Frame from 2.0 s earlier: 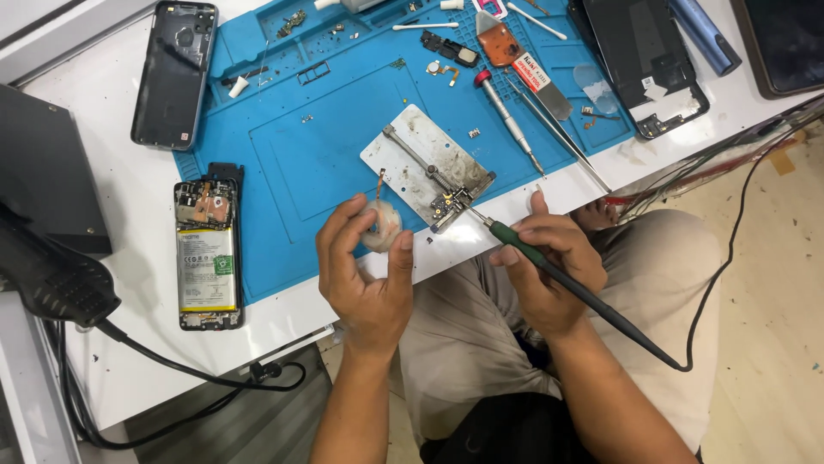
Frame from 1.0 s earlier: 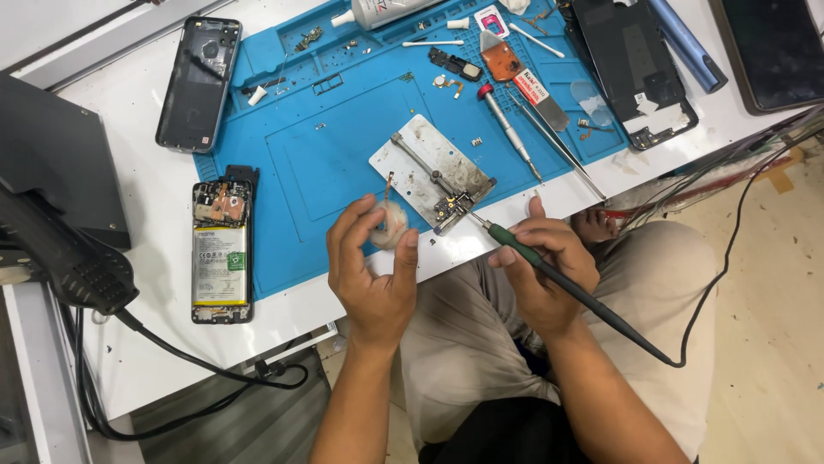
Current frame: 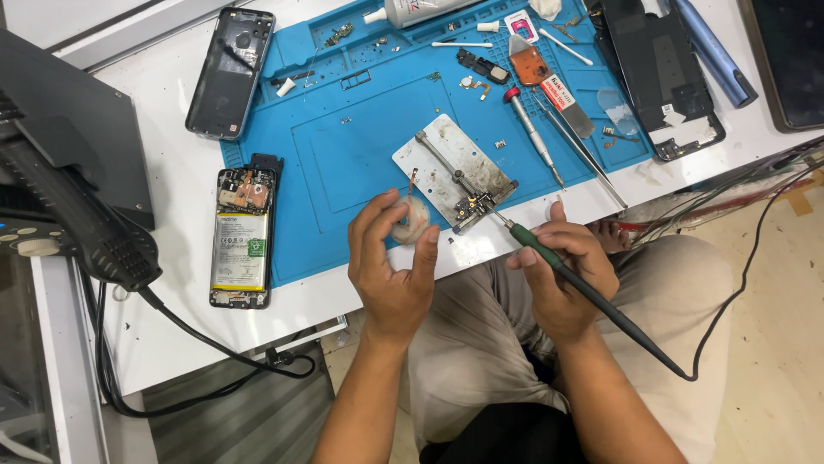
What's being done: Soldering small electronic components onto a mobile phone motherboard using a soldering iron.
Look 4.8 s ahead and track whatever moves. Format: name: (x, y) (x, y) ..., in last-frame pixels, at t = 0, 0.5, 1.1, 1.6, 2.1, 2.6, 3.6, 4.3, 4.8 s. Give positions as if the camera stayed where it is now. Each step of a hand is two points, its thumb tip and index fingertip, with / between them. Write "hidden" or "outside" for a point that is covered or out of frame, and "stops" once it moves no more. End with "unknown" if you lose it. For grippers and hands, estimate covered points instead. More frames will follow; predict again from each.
soldering iron with green grip: (582, 286) (588, 285) (610, 294) (614, 302) (615, 301) (633, 307) (623, 271) (596, 263) (583, 244)
white spool of desoldering wick: (409, 220) (408, 218) (402, 216) (410, 214) (410, 214) (333, 164) (286, 92) stops
left hand: (433, 228)/(404, 208) (432, 227)/(402, 207) (426, 228)/(386, 198) (435, 227)/(389, 201) (437, 227)/(393, 202) (356, 170)/(318, 144) (470, 373)/(456, 338) (499, 371)/(496, 350) unknown
right hand: (536, 246)/(548, 244) (539, 246)/(551, 244) (562, 258)/(575, 257) (570, 264)/(583, 261) (573, 263)/(585, 260) (593, 268)/(605, 264) (596, 256)/(618, 250) (557, 236)/(577, 237) (544, 222)/(568, 222)

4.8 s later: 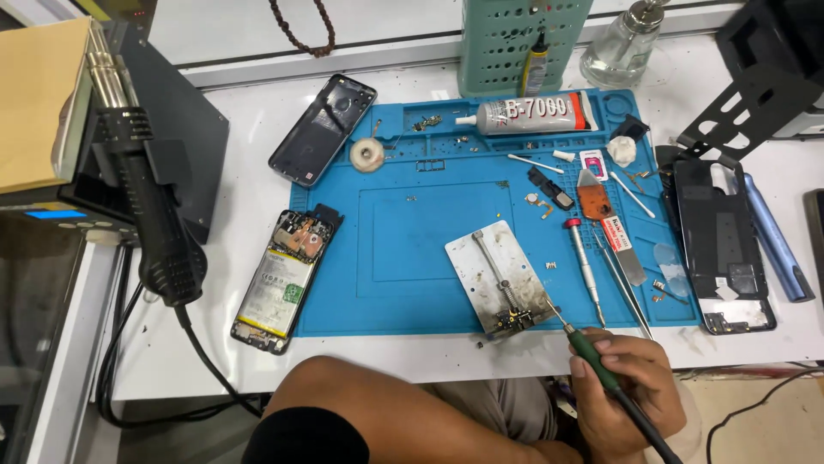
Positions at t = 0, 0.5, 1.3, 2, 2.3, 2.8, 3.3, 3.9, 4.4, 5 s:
soldering iron with green grip: (618, 392) (634, 390) (626, 411) (623, 417) stops
right hand: (582, 355)/(606, 363) (589, 354)/(618, 366) (576, 366)/(603, 370) (571, 376)/(598, 380) (567, 376)/(595, 380) (568, 378)/(595, 382) (563, 375)/(592, 378) stops

